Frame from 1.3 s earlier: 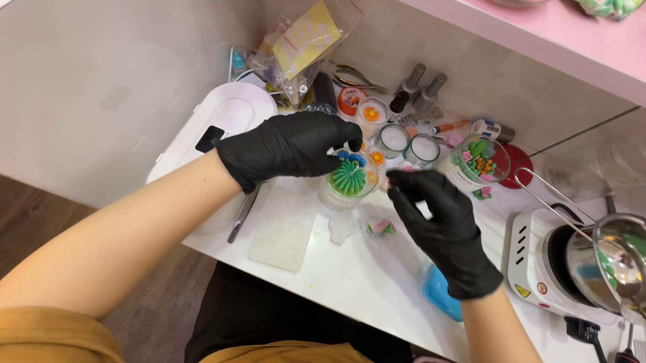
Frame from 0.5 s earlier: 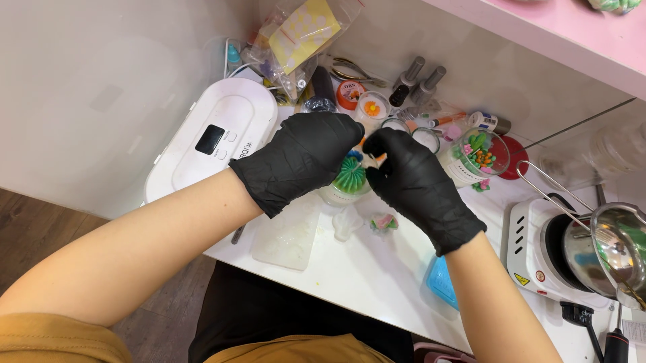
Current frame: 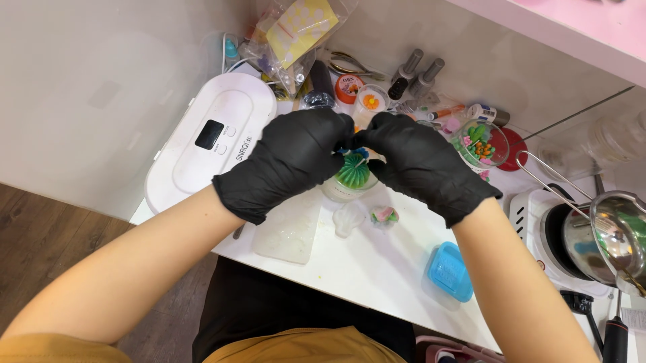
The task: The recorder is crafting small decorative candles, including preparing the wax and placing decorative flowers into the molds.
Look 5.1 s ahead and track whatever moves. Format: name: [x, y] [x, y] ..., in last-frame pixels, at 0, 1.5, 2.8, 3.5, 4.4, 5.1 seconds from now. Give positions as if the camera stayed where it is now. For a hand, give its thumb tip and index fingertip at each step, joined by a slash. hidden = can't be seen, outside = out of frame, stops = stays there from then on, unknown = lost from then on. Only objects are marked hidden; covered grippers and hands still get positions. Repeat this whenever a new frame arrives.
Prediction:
blue wax flower: [361, 153] [373, 153] [379, 159] [381, 151] [375, 155] [377, 156]
left hand: [343, 155]/[346, 139] [357, 136]/[358, 133] [349, 149]/[348, 138] [356, 135]/[353, 130] [347, 140]/[351, 133] [342, 139]/[346, 132]
right hand: [371, 168]/[350, 144] [381, 157]/[374, 156] [396, 160]/[384, 146] [390, 149]/[387, 139] [379, 150]/[381, 143] [399, 153]/[383, 143]

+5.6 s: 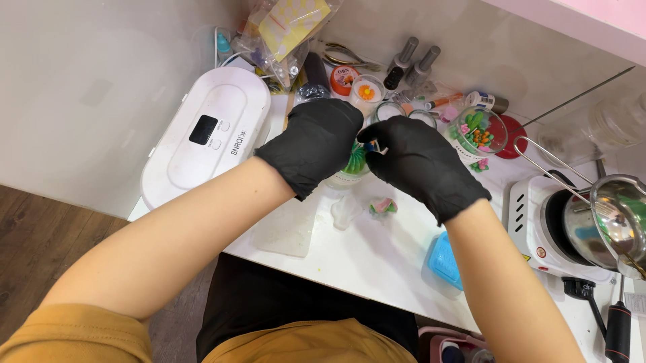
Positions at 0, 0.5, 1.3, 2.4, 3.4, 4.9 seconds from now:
left hand: [353, 141]/[351, 130] [333, 127]/[348, 118] [339, 146]/[347, 134] [348, 139]/[351, 133] [344, 138]/[347, 130] [323, 152]/[329, 129]
right hand: [371, 157]/[359, 140] [374, 150]/[370, 132] [384, 158]/[374, 138] [382, 144]/[374, 130] [376, 143]/[371, 136] [391, 168]/[392, 151]

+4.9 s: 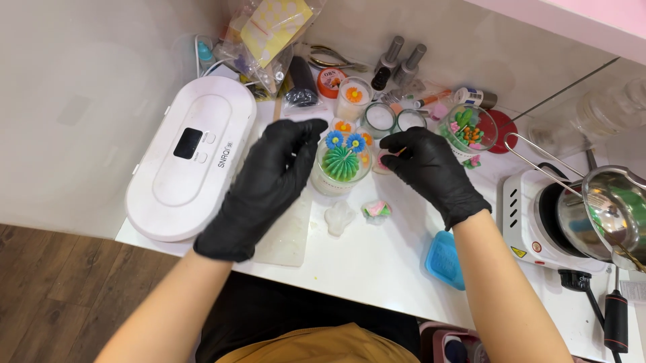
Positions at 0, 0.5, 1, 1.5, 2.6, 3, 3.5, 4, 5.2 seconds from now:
left hand: [314, 148]/[319, 125] [351, 194]/[326, 112] [353, 188]/[330, 109] [353, 191]/[336, 119] [354, 189]/[339, 115] [354, 189]/[340, 115] [356, 189]/[338, 112] [337, 136]/[334, 129] [326, 143]/[330, 122]
right hand: [385, 161]/[385, 144] [397, 157]/[378, 128] [372, 151]/[362, 124] [370, 151]/[361, 127] [356, 140]/[357, 128] [352, 143]/[356, 130] [357, 151]/[357, 127] [366, 153]/[363, 135] [364, 156]/[359, 128]

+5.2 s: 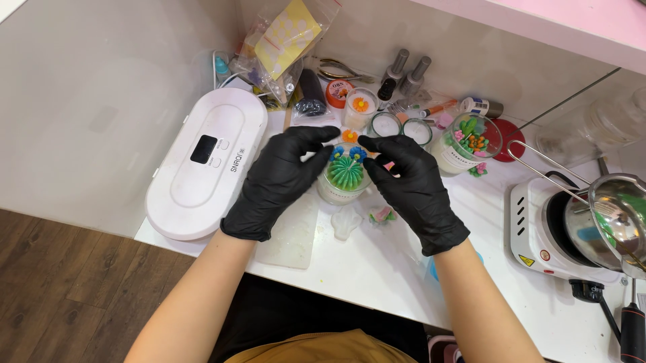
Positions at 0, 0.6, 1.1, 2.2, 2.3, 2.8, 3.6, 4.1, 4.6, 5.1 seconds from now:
blue wax flower: [357, 154] [357, 154] hidden [384, 124] stops
blue wax flower: [337, 153] hidden hidden hidden hidden hidden hidden [404, 119] [399, 127] [397, 132]
left hand: [330, 152]/[334, 131] [340, 151]/[343, 132] [340, 150]/[338, 141] [323, 154]/[331, 147] [321, 155]/[330, 147] [320, 152]/[325, 146] [322, 145]/[330, 142] [394, 124]/[400, 112] [393, 121]/[395, 104] [382, 131]/[384, 115]
right hand: [366, 165]/[362, 137] [364, 165]/[343, 144] [345, 162]/[340, 152] [388, 115]/[391, 113] [388, 112]/[389, 111] [380, 101]/[373, 90] [415, 147]/[410, 119] [445, 174]/[441, 151] [417, 200]/[406, 178] [413, 200]/[403, 181]

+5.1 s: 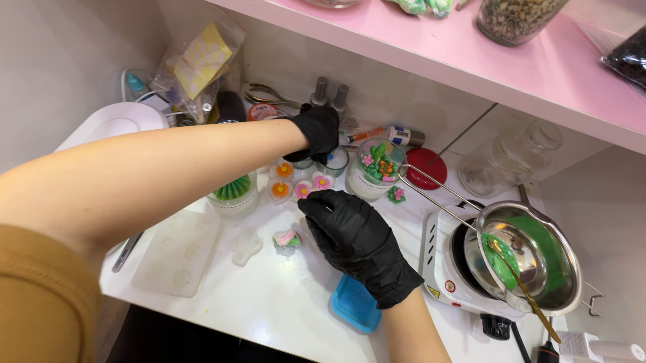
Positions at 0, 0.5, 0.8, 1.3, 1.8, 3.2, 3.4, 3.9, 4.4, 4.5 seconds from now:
steel melting pot with wire handle: [525, 257] [525, 257] [525, 257] [525, 257] [525, 257] [394, 303] [378, 323] [369, 341] [355, 327] [353, 322]
long gold spoon: [523, 289] [523, 289] [523, 289] [523, 289] [523, 289] [523, 289] [386, 357] outside outside outside
left hand: [317, 156]/[322, 140] [334, 145]/[340, 133] [349, 152]/[340, 139] [231, 193]/[246, 148] [337, 186]/[371, 143] outside/[305, 356] outside outside outside/[261, 355] outside/[263, 349]
right hand: [316, 225]/[304, 205] [312, 223]/[307, 206] [315, 220]/[307, 205] [315, 215]/[308, 200] [282, 224]/[284, 213] outside outside outside outside outside

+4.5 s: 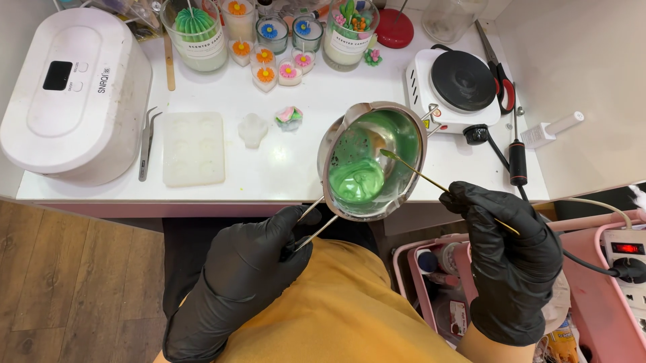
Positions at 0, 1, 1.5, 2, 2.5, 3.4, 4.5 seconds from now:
steel melting pot with wire handle: [372, 161] [365, 160] [377, 168] [390, 178] [390, 174] [387, 167] [356, 94]
long gold spoon: [448, 192] [443, 189] [436, 193] [436, 177] [450, 186] [451, 176] [434, 154]
left hand: [306, 250]/[304, 202] [301, 248]/[304, 200] [309, 253]/[306, 212] [314, 259]/[315, 217] [311, 257]/[315, 208] [307, 251]/[315, 201] [291, 178]/[293, 147]
right hand: [472, 211]/[475, 202] [464, 217]/[471, 193] [454, 220]/[457, 203] [456, 200]/[453, 186] [465, 199]/[465, 185] [488, 193]/[484, 179] [467, 181]/[459, 157]

